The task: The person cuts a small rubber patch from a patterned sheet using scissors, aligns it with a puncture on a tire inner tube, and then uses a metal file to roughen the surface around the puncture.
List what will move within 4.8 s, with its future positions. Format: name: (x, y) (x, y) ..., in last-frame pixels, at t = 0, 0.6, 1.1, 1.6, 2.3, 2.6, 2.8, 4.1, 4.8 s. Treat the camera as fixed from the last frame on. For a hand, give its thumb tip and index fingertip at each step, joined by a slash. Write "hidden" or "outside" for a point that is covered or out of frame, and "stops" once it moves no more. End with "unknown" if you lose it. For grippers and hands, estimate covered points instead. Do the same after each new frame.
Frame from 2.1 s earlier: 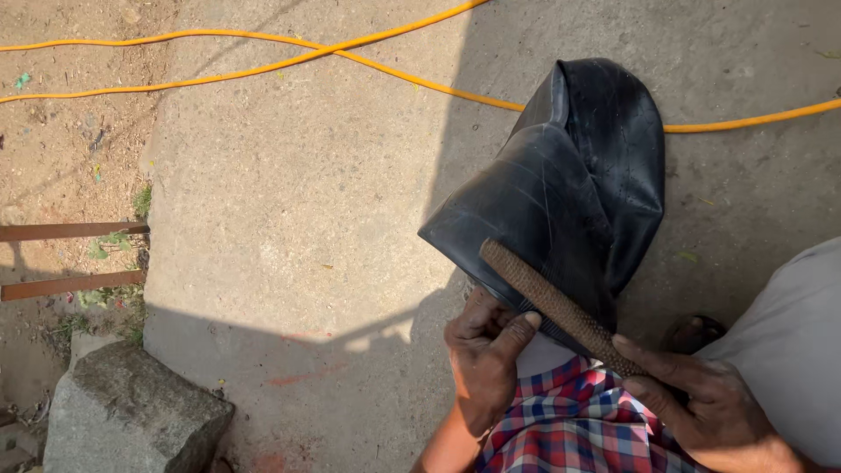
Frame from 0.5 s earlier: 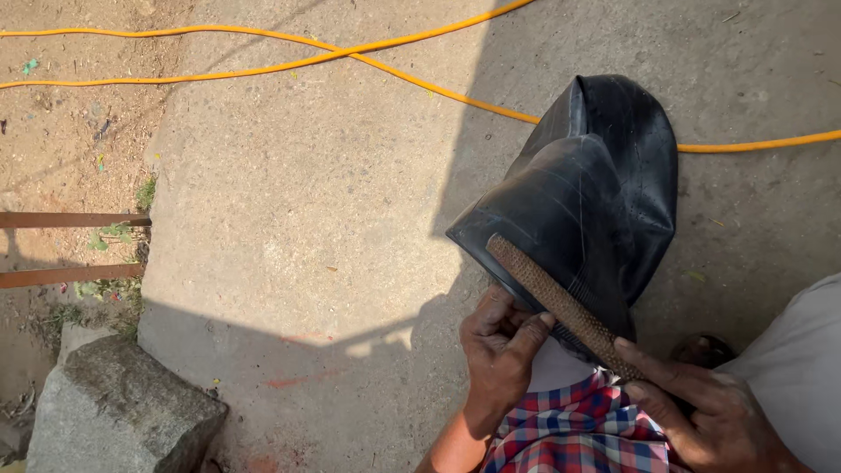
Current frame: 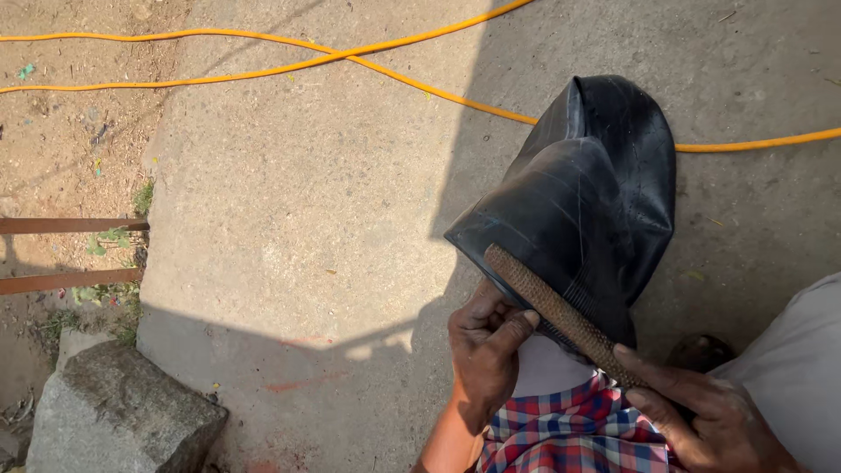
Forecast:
rusty metal file: (565, 318) (543, 267) (589, 288) (554, 306) (485, 246) (600, 300) (513, 250) (590, 235) (549, 283)
black rubber inner tube: (578, 213) (602, 204) (591, 223) (584, 209) (591, 217) (591, 215) (607, 225) (579, 236) (583, 212)
left hand: (532, 315)/(529, 286) (546, 309)/(550, 277) (534, 327)/(533, 294) (545, 329)/(540, 312) (543, 329)/(540, 305) (544, 323)/(541, 306) (542, 322)/(545, 301) (542, 332)/(539, 302) (548, 323)/(546, 290)
right hand: (618, 374)/(608, 326) (603, 350)/(594, 310) (645, 359)/(641, 318) (617, 380)/(605, 336) (567, 318)/(555, 271) (641, 375)/(643, 333) (586, 332)/(578, 289) (630, 324)/(621, 278) (610, 355)/(596, 307)

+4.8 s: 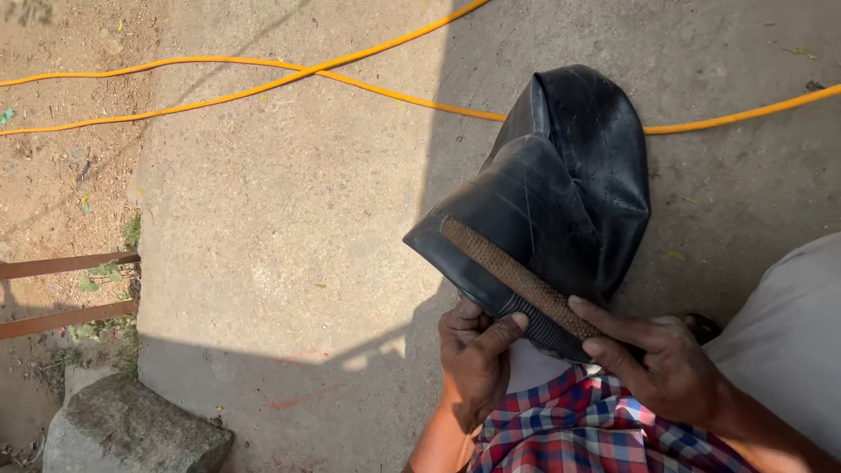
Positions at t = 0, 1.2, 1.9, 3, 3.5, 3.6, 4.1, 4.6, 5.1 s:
rusty metal file: (523, 282) (455, 235) (519, 191) (451, 246) (485, 238) (442, 202) (482, 167) (498, 171) (737, 151)
black rubber inner tube: (547, 210) (555, 218) (540, 242) (555, 225) (549, 213) (538, 216) (523, 228) (539, 230) (538, 223)
left hand: (522, 323)/(518, 290) (530, 322)/(527, 293) (521, 331)/(512, 299) (517, 322)/(513, 290) (525, 317)/(518, 286) (521, 326)/(507, 291) (520, 313)/(510, 286) (516, 317)/(508, 276) (458, 294)/(458, 264)
right hand: (587, 350)/(570, 303) (536, 288)/(517, 246) (570, 279)/(558, 233) (528, 291)/(512, 251) (562, 311)/(548, 267) (530, 267)/(517, 222) (558, 260)/(553, 218) (569, 270)/(565, 224) (746, 278)/(789, 225)

